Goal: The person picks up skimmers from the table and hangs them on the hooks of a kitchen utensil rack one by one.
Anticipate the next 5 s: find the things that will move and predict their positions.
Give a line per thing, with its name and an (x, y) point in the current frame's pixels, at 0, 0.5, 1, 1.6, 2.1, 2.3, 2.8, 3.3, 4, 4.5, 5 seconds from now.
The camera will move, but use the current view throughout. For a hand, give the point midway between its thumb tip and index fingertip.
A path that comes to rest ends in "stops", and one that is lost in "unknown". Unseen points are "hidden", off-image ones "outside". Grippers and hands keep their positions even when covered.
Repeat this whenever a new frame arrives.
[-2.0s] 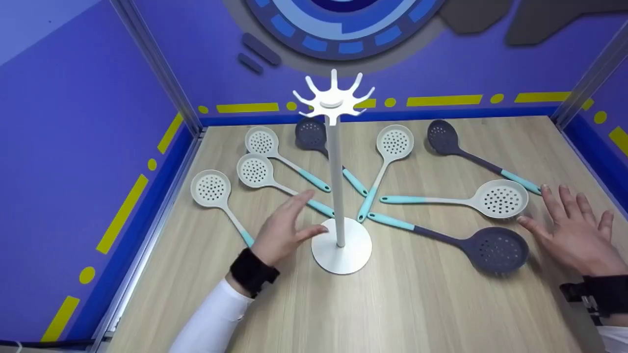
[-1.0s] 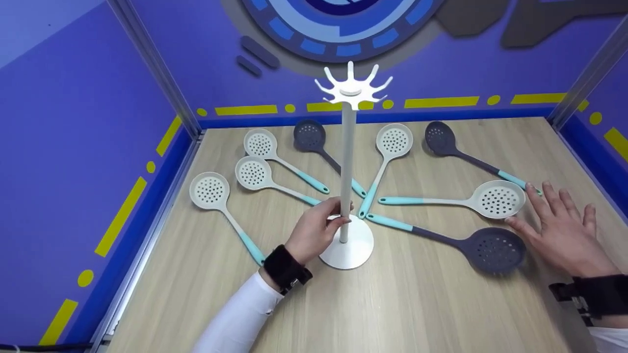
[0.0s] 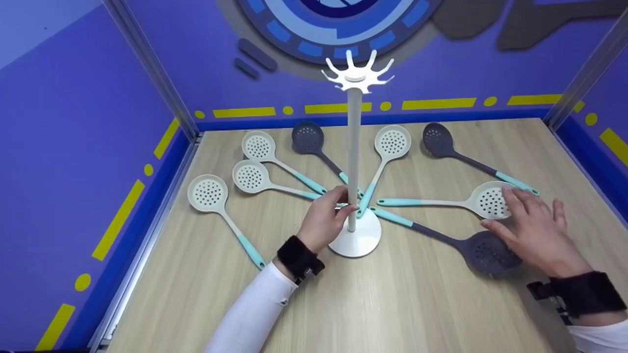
dark gray skimmer with teal handle: (454, 242) (454, 242) (453, 240) (445, 221) (440, 194) (437, 182) (431, 163) (424, 164) (412, 166) (405, 167) (399, 164)
right hand: (496, 208) (438, 228) (431, 234) (438, 224) (438, 199) (437, 187) (430, 166) (424, 164) (413, 169) (405, 173) (398, 173)

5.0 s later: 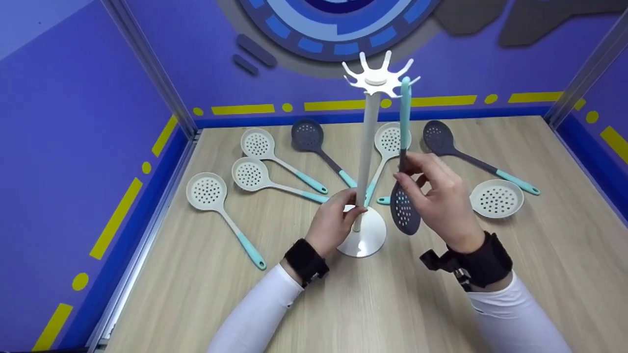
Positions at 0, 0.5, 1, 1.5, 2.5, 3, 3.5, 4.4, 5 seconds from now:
dark gray skimmer with teal handle: (403, 162) (397, 162) (393, 162) (392, 161) (392, 158) (382, 145) stops
left hand: (368, 205) (368, 202) (360, 173) (369, 156) (370, 163) stops
right hand: (402, 171) (399, 172) (397, 172) (396, 172) (397, 170) (423, 156) (437, 152) (430, 172) (439, 192)

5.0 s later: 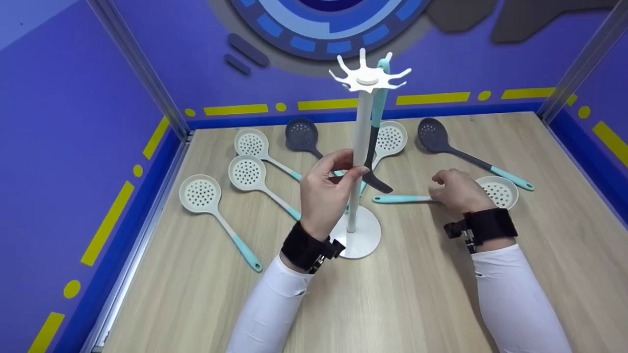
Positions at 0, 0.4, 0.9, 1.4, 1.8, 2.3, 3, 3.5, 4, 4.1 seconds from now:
white skimmer with teal handle: (453, 198) (453, 199) (454, 199) (451, 193) (447, 178) (442, 154) (446, 142) (439, 139) (431, 141) (429, 141)
right hand: (435, 189) (439, 198) (442, 203) (440, 194) (437, 180) (439, 156) (445, 150) (438, 151) (432, 154) (430, 154)

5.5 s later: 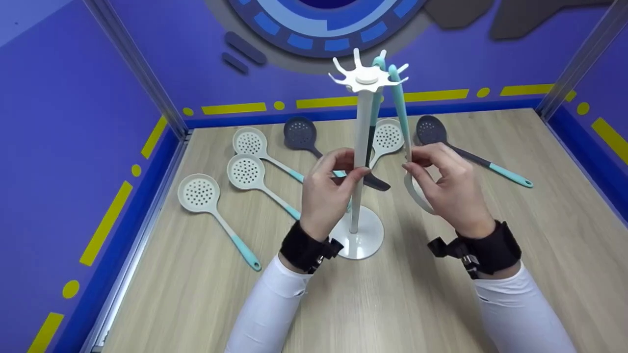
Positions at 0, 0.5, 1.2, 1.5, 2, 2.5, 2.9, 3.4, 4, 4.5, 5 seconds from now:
white skimmer with teal handle: (408, 149) (401, 152) (394, 152) (393, 151) (391, 151) stops
right hand: (409, 164) (401, 170) (395, 172) (394, 170) (393, 169) (392, 167) (391, 168) (391, 168) (392, 168) (395, 166) (399, 162)

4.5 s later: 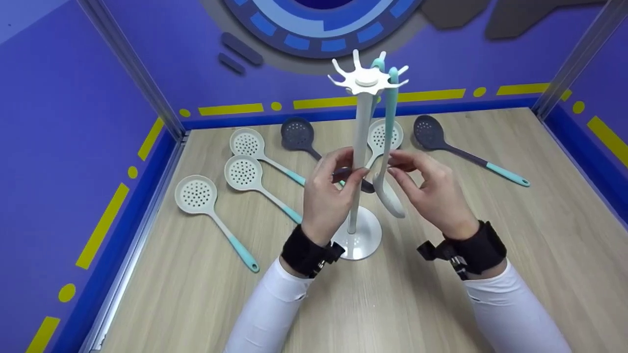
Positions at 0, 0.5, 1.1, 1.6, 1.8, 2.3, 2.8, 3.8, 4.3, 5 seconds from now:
white skimmer with teal handle: (387, 152) (386, 152) (371, 130) stops
left hand: (365, 164) (365, 162) (363, 164) (364, 163) (365, 163) (369, 158) (367, 156) (365, 150) (362, 130) (366, 122)
right hand: (392, 167) (397, 163) (404, 159) (405, 159) (405, 159) (406, 160) (406, 159) (406, 161) (408, 161) (419, 158)

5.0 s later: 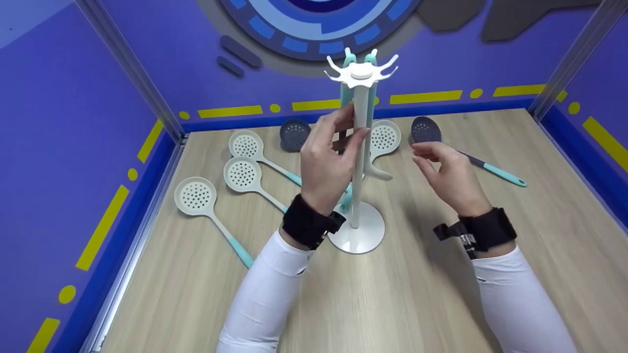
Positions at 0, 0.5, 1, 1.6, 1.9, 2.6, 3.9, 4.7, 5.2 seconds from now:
dark gray slotted spoon with teal handle: (456, 153) (456, 153) (455, 153) (455, 153) (452, 157) (445, 153) (449, 122) (411, 133) (401, 135)
right hand: (417, 158) (457, 158) (471, 163) (461, 166) (456, 168) (444, 164) (442, 127) (410, 137) (401, 142)

